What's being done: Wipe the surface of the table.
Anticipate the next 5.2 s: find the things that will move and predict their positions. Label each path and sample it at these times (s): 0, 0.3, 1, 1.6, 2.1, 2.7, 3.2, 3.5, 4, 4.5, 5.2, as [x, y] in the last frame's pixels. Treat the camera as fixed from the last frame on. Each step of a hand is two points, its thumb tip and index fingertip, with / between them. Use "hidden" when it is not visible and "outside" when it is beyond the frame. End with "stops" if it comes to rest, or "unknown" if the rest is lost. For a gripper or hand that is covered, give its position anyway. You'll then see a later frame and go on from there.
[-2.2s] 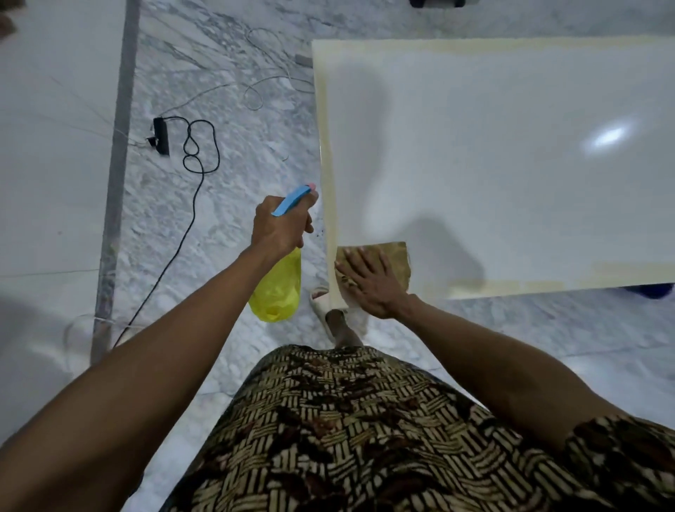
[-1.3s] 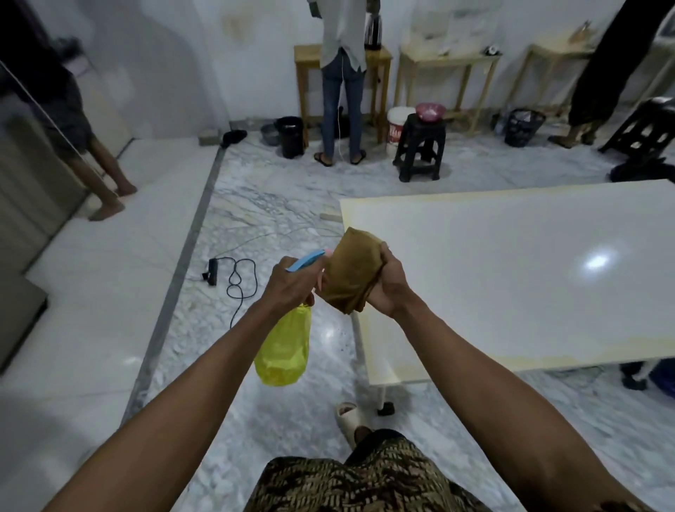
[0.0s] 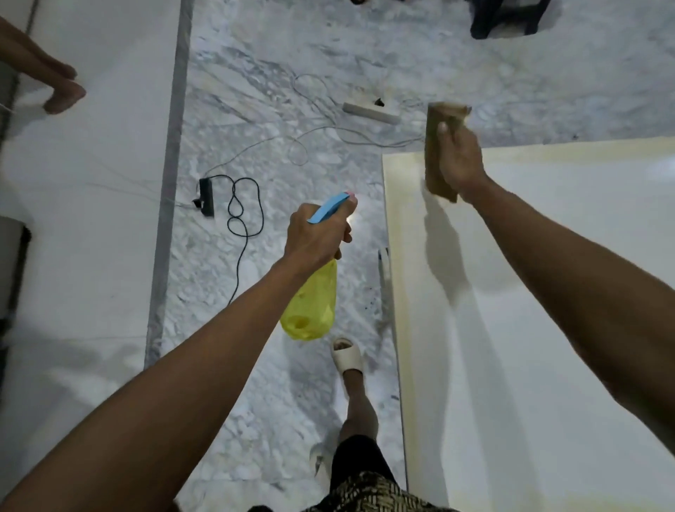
yellow spray bottle with blue nozzle: [313, 283] [310, 263] [291, 372] outside outside outside [255, 393] [282, 308] [289, 261] [281, 283] [271, 333]
folded brown cloth: [442, 150] [401, 163] [406, 258] [425, 452] outside [436, 486] [359, 315] [395, 246] [398, 162] [402, 168] [408, 254]
left hand: [353, 195]/[352, 223] [346, 186]/[345, 210] [340, 288]/[337, 316] outside outside outside [328, 318]/[312, 320] [335, 223]/[324, 259] [322, 185]/[321, 214] [315, 210]/[311, 243] [310, 257]/[304, 292]
right hand: [442, 122]/[430, 132] [380, 172]/[381, 148] [385, 290]/[387, 265] [401, 487]/[404, 445] outside [525, 501]/[446, 456] [411, 289]/[360, 280] [414, 205]/[397, 223] [364, 187]/[383, 159] [377, 161]/[399, 144] [384, 250]/[405, 223]

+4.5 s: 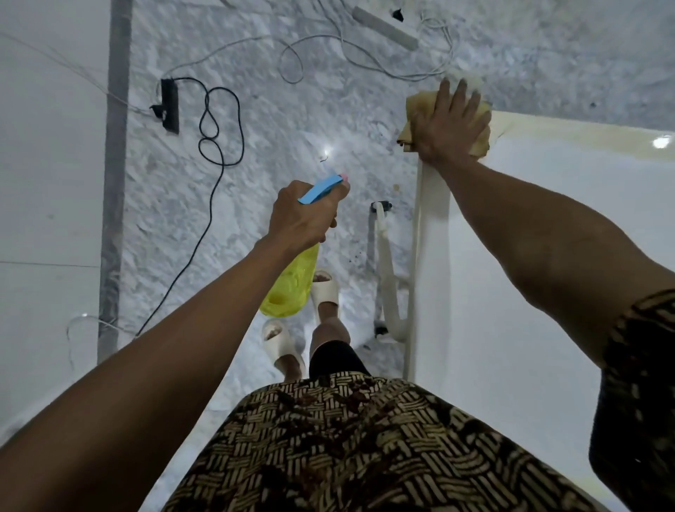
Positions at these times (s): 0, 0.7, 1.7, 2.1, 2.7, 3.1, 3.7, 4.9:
yellow spray bottle with blue nozzle: [295, 264] [281, 324] [314, 510] outside outside outside outside outside
folded brown cloth: [445, 125] [436, 234] [420, 449] outside outside [582, 500] [558, 445] [418, 478]
left hand: [348, 176]/[336, 217] [341, 241]/[326, 279] [391, 468]/[364, 473] outside outside outside [553, 504]/outside outside
right hand: [418, 109]/[447, 89] [409, 226]/[439, 197] [392, 446]/[416, 417] outside/[420, 490] outside outside/[561, 454] [577, 422]/[541, 429] outside/[403, 473]

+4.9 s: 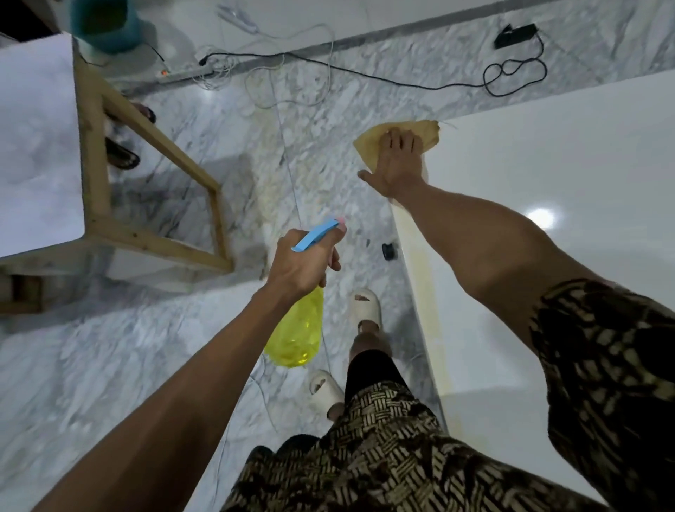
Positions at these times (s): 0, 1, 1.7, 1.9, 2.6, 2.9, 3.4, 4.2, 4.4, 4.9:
yellow spray bottle with blue nozzle: [298, 308] [274, 321] [285, 475] [301, 510] outside outside outside outside outside outside
folded brown cloth: [395, 146] [412, 175] [442, 330] [452, 370] outside outside outside outside outside outside
left hand: [342, 221]/[336, 262] [319, 234]/[312, 275] [353, 394]/[337, 428] [372, 431]/[354, 463] outside outside outside outside outside outside
right hand: [360, 174]/[391, 139] [404, 201]/[394, 184] [427, 356]/[420, 329] [433, 396]/[429, 364] outside outside outside outside outside outside

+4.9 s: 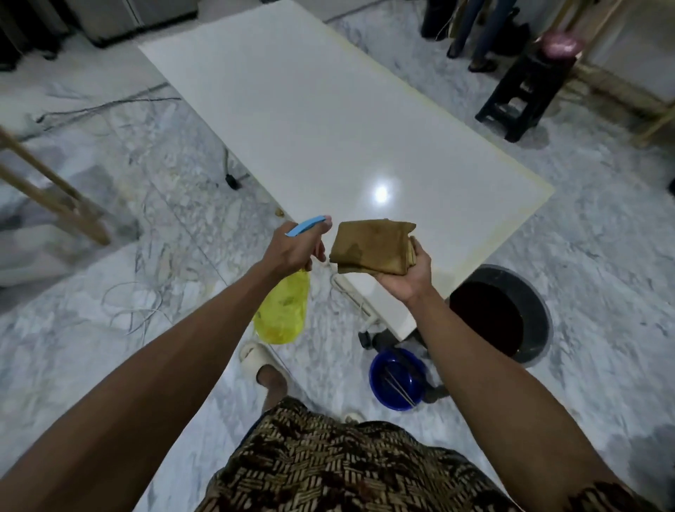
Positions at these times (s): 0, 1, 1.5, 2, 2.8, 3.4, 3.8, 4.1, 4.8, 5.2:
yellow spray bottle with blue nozzle: [285, 290] [126, 96] [96, 59] [79, 75] [77, 87] [112, 104] [153, 134] [169, 162] [210, 226] [246, 270]
folded brown cloth: [372, 246] [161, 55] [153, 21] [153, 49] [157, 54] [181, 80] [207, 107] [225, 126] [276, 180] [298, 205]
left hand: [329, 219]/[322, 254] [135, 42]/[141, 69] [101, 17]/[108, 35] [91, 42]/[93, 56] [91, 56]/[92, 71] [125, 68]/[126, 85] [163, 94]/[166, 111] [182, 118]/[184, 138] [229, 174]/[230, 195] [262, 213]/[264, 236]
right hand: [408, 240]/[381, 233] [170, 28]/[154, 48] [145, 1]/[150, 16] [137, 52]/[147, 43] [143, 59]/[156, 44] [167, 85]/[179, 72] [192, 112]/[205, 97] [212, 133]/[225, 117] [263, 192]/[270, 170] [290, 220]/[291, 199]

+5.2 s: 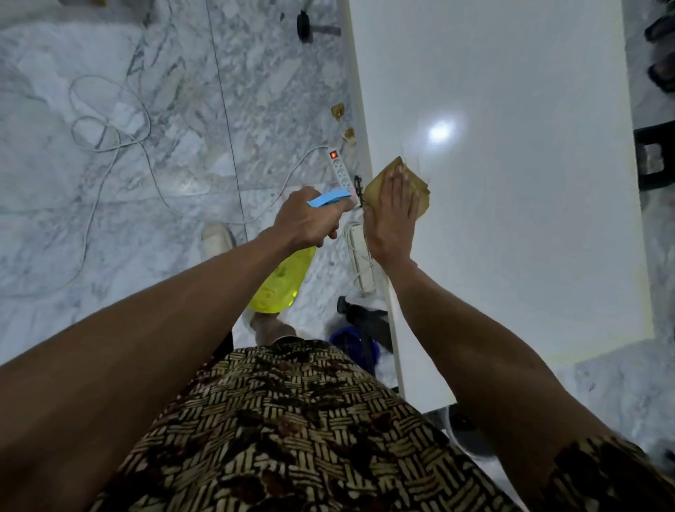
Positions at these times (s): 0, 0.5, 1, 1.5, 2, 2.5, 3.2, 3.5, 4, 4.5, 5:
yellow spray bottle with blue nozzle: [288, 264] [279, 342] [274, 415] [353, 500] outside [541, 399] [582, 349] [588, 361] [614, 385] [583, 339] [530, 339]
folded brown cloth: [397, 192] [405, 267] [409, 321] [416, 399] [549, 487] [622, 395] [663, 395] [666, 399] outside [638, 333] [578, 354]
left hand: [353, 197]/[336, 228] [347, 279]/[330, 307] [351, 353]/[329, 379] [423, 436]/[405, 461] [586, 504]/[525, 503] [665, 403]/[596, 399] outside/[640, 356] outside/[640, 361] outside/[656, 383] [656, 337]/[637, 344] [612, 349]/[578, 351]
right hand: [373, 205]/[391, 176] [385, 284]/[401, 254] [393, 346]/[402, 313] [404, 424]/[409, 396] [583, 491]/[559, 475] outside/[633, 373] outside outside/[674, 377] outside [616, 322]/[628, 317] [549, 345]/[570, 338]

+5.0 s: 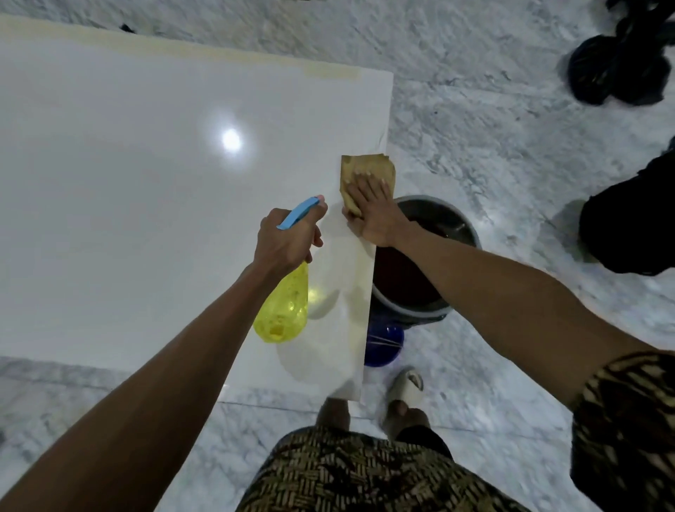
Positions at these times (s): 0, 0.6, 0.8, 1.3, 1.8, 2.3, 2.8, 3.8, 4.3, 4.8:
yellow spray bottle with blue nozzle: [284, 283] [285, 455] outside [328, 478] [369, 303] [397, 228] [441, 184] [379, 206] [365, 300] [374, 425]
folded brown cloth: [367, 183] [349, 380] [339, 504] [475, 381] [473, 222] [468, 141] [454, 114] [382, 112] [373, 185] [362, 270]
left hand: [319, 199]/[321, 226] [331, 366]/[326, 395] [338, 427]/[333, 462] [400, 399]/[390, 397] [440, 206]/[420, 250] [446, 119]/[432, 166] [441, 93]/[448, 135] [388, 119]/[386, 158] [390, 213]/[386, 250] [380, 330]/[379, 364]
right hand: [348, 212]/[352, 182] [331, 421]/[328, 379] [352, 511]/[349, 475] [524, 369]/[484, 356] [520, 204]/[474, 198] [503, 112]/[465, 118] [453, 86]/[436, 117] [364, 134]/[362, 123] [351, 208]/[352, 188] [342, 302]/[342, 276]

